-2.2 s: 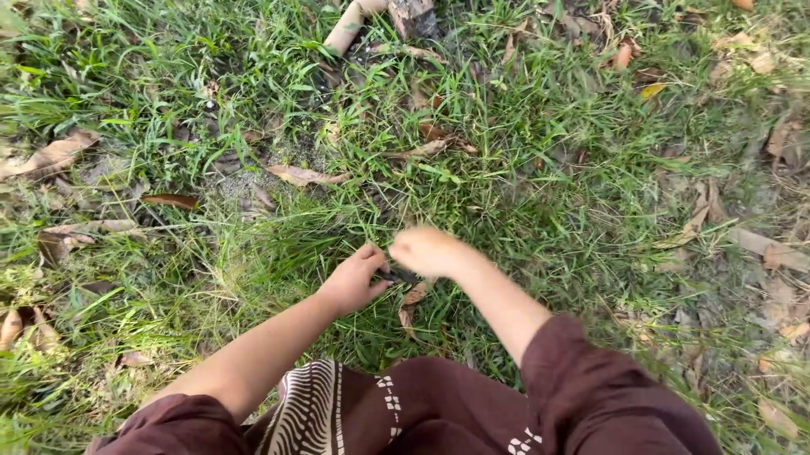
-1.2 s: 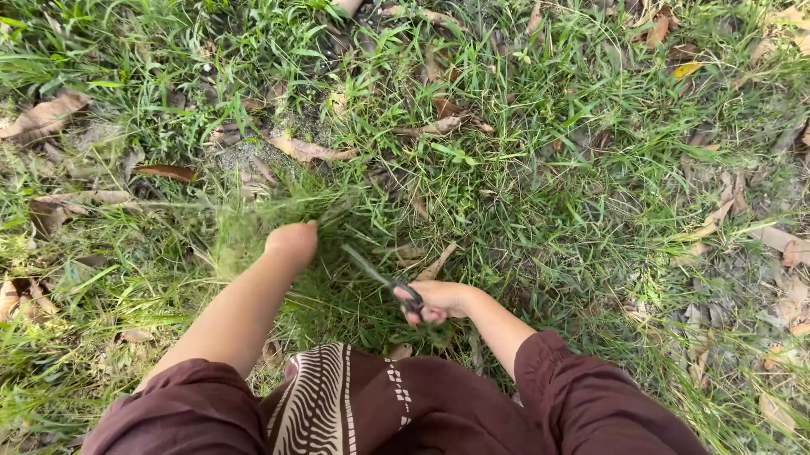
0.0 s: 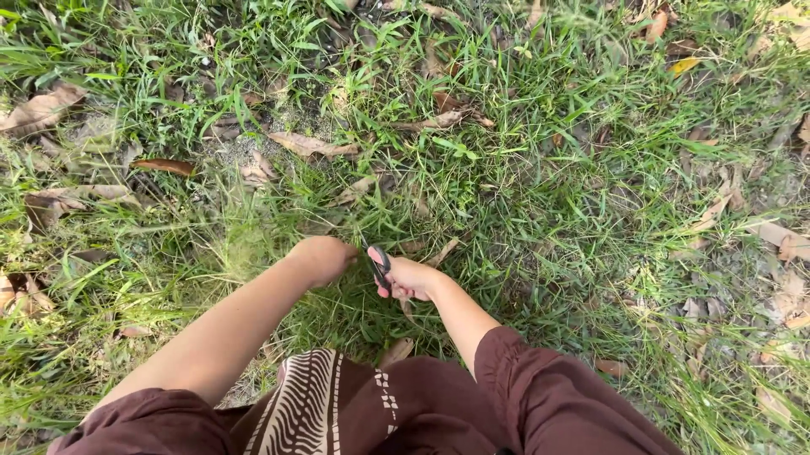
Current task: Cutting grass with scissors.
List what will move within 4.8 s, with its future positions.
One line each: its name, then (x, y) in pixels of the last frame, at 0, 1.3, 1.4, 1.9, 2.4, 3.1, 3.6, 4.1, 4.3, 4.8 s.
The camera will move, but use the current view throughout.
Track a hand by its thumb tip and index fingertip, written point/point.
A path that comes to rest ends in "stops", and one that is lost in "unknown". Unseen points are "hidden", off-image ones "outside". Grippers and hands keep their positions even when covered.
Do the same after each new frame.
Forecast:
black-handled scissors: (377, 263) (399, 218) (378, 243) (432, 250) (417, 247) (421, 255) (389, 255) (425, 249) (412, 259) (424, 259)
bunch of green grass: hidden hidden hidden hidden (362, 213) (370, 207) (366, 218) (281, 248) (219, 223) hidden
left hand: (352, 263)/(350, 258) (285, 191)/(267, 190) (336, 176)/(319, 180) (375, 243)/(352, 194) (361, 233)/(355, 230) (362, 232)/(357, 230) (363, 234)/(358, 235) (302, 293)/(305, 286) (245, 270)/(233, 256) (343, 247)/(335, 238)
right hand: (372, 251)/(382, 283) (397, 236)/(417, 259) (379, 260)/(406, 276) (436, 261)/(457, 280) (413, 245)/(422, 269) (425, 245)/(439, 280) (383, 245)/(393, 276) (414, 248)/(443, 272) (409, 275)/(436, 288) (419, 271)/(445, 294)

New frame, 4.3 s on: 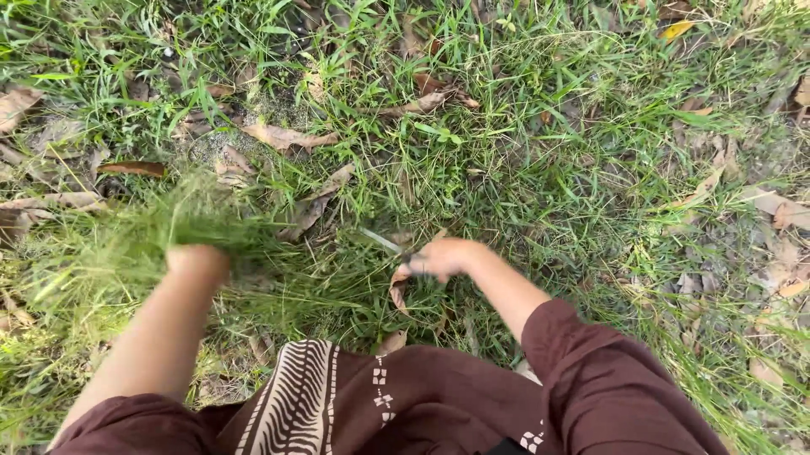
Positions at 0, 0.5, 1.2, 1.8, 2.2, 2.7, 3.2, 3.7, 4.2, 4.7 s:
black-handled scissors: (399, 252) (410, 253) (387, 292) (383, 288) (395, 304) (392, 283) (555, 187) (535, 224) (565, 226) (557, 240)
bunch of green grass: hidden hidden (356, 291) (354, 305) (299, 273) (169, 227) hidden hidden hidden hidden
left hand: (228, 273)/(215, 260) (326, 244)/(318, 236) (349, 300)/(344, 293) (337, 309)/(338, 306) (279, 273)/(278, 275) (200, 275)/(184, 251) (401, 197)/(404, 181) (492, 258)/(485, 234) (508, 321)/(502, 295) (428, 244)/(414, 242)
right hand: (397, 269)/(426, 279) (405, 266)/(434, 287) (382, 290)/(405, 315) (381, 291)/(405, 308) (394, 297)/(429, 324) (387, 284)/(419, 303) (544, 198)/(584, 218) (535, 226)/(547, 242) (564, 229)/(575, 253) (561, 241)/(568, 272)

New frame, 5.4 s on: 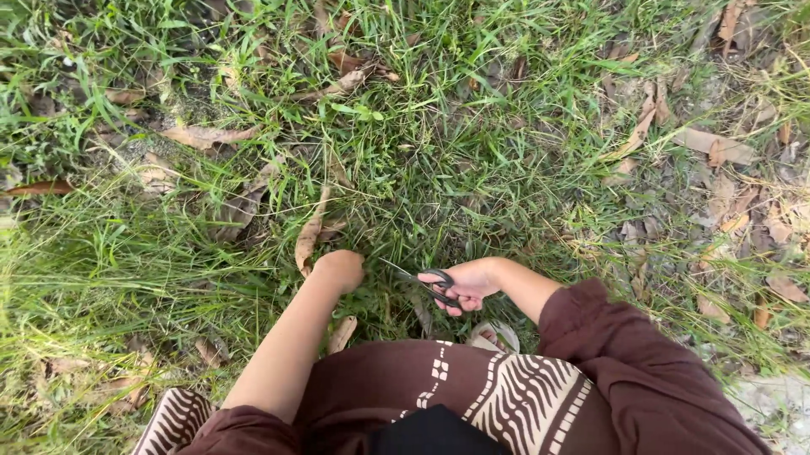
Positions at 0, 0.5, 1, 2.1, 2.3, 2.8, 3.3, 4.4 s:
black-handled scissors: (425, 283) (416, 284) (408, 285) (412, 236) (433, 239) (421, 236) (406, 230) (462, 200)
left hand: (357, 275)/(352, 273) (370, 285)/(364, 284) (379, 310)/(370, 317) (337, 200)/(331, 162) (362, 223)/(360, 191) (365, 222)/(356, 223) (383, 238)/(379, 242) (356, 202)/(367, 176)
right hand: (420, 275)/(447, 309) (408, 282)/(436, 304) (405, 292)/(437, 300) (409, 248)/(432, 254) (432, 249)/(457, 255) (421, 232)/(444, 262) (404, 232)/(427, 251) (462, 202)/(468, 230)

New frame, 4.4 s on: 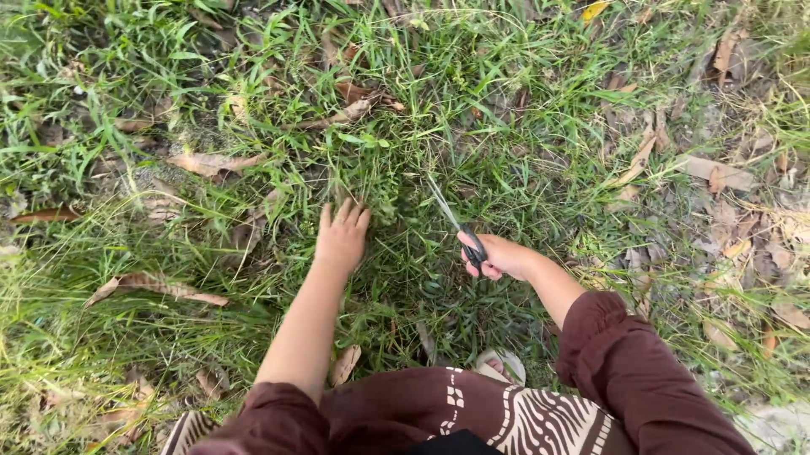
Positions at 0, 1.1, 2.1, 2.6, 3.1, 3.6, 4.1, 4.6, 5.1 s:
black-handled scissors: (461, 231) (450, 273) (439, 298) (443, 285) (466, 262) (446, 277) (452, 282) (471, 285) (462, 280)
left hand: (355, 232)/(366, 206) (391, 229)/(391, 218) (383, 246)/(362, 215) (359, 266)/(352, 263) (406, 283)/(406, 266) (388, 276)/(378, 248) (404, 268)/(401, 225) (421, 272)/(416, 226) (391, 265)/(386, 262)
right hand: (460, 233)/(466, 260) (453, 285)/(485, 289) (447, 312)/(466, 314) (442, 281)/(470, 306) (470, 260)/(490, 289) (444, 272)/(468, 300) (446, 271)/(464, 305) (472, 276)/(488, 311) (462, 272)/(481, 305)

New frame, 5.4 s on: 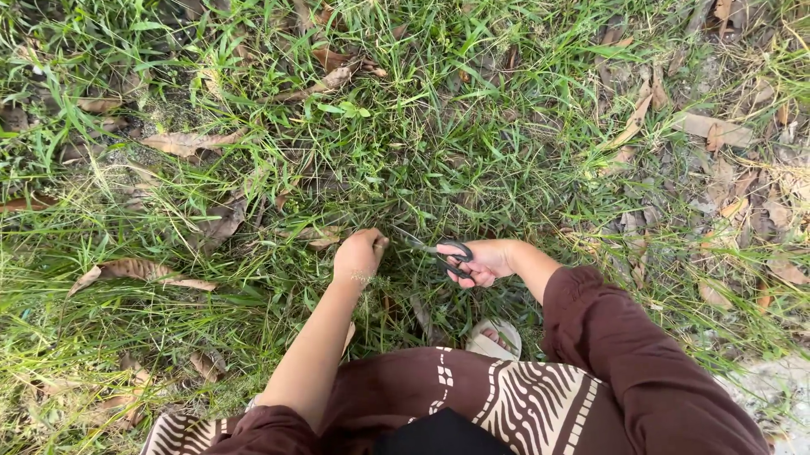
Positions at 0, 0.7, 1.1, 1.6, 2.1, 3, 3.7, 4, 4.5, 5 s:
black-handled scissors: (438, 254) (425, 256) (441, 258) (433, 180) (386, 263) (398, 203) (391, 227) (411, 244) (442, 194) (388, 188)
left hand: (386, 240)/(381, 243) (392, 244)/(388, 245) (410, 246)/(404, 246) (184, 288)/(171, 286) (291, 217)/(283, 203) (342, 229)/(343, 222) (321, 191)/(321, 181) (338, 198)/(342, 183) (367, 205)/(360, 171) (363, 199)/(363, 171)
right hand: (440, 245)/(458, 278) (423, 249)/(444, 280) (431, 256)/(456, 274) (433, 189)/(443, 211) (391, 274)/(416, 276) (415, 231)/(432, 207) (401, 256)/(424, 238) (423, 258)/(437, 265) (446, 222)/(473, 199) (402, 207)/(418, 186)

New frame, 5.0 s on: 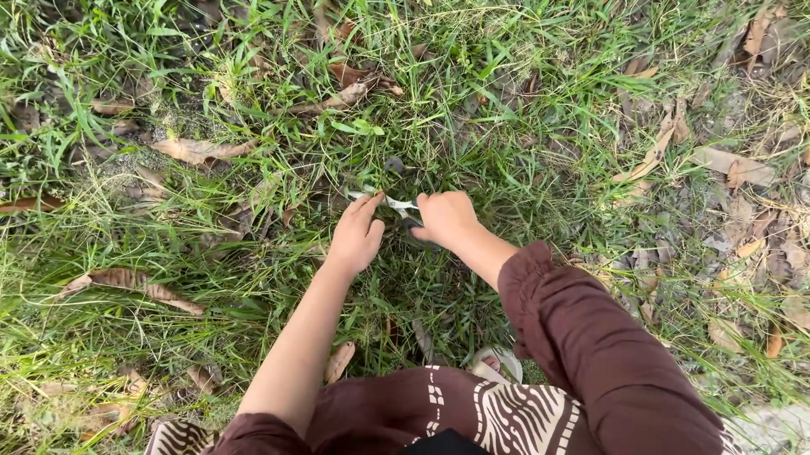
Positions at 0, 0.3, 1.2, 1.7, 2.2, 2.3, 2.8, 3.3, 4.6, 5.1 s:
black-handled scissors: (402, 211) (414, 222) (408, 217) (413, 191) (422, 199) (409, 162) (320, 243) (330, 219) (340, 224) (316, 221)
left hand: (377, 221)/(379, 193) (360, 211)/(365, 188) (360, 213)/(372, 212) (157, 269)/(166, 234) (249, 218)/(247, 160) (266, 213)/(271, 161) (206, 218)/(202, 216) (284, 199)/(280, 143) (249, 193)/(254, 192) (288, 199)/(284, 201)
right hand: (414, 231)/(432, 211) (426, 247)/(450, 231) (403, 224)/(428, 240) (414, 207)/(439, 217) (423, 226)/(471, 207) (411, 186)/(453, 178) (323, 247)/(338, 259) (329, 207)/(339, 248) (349, 208)/(358, 252) (314, 215)/(327, 245)

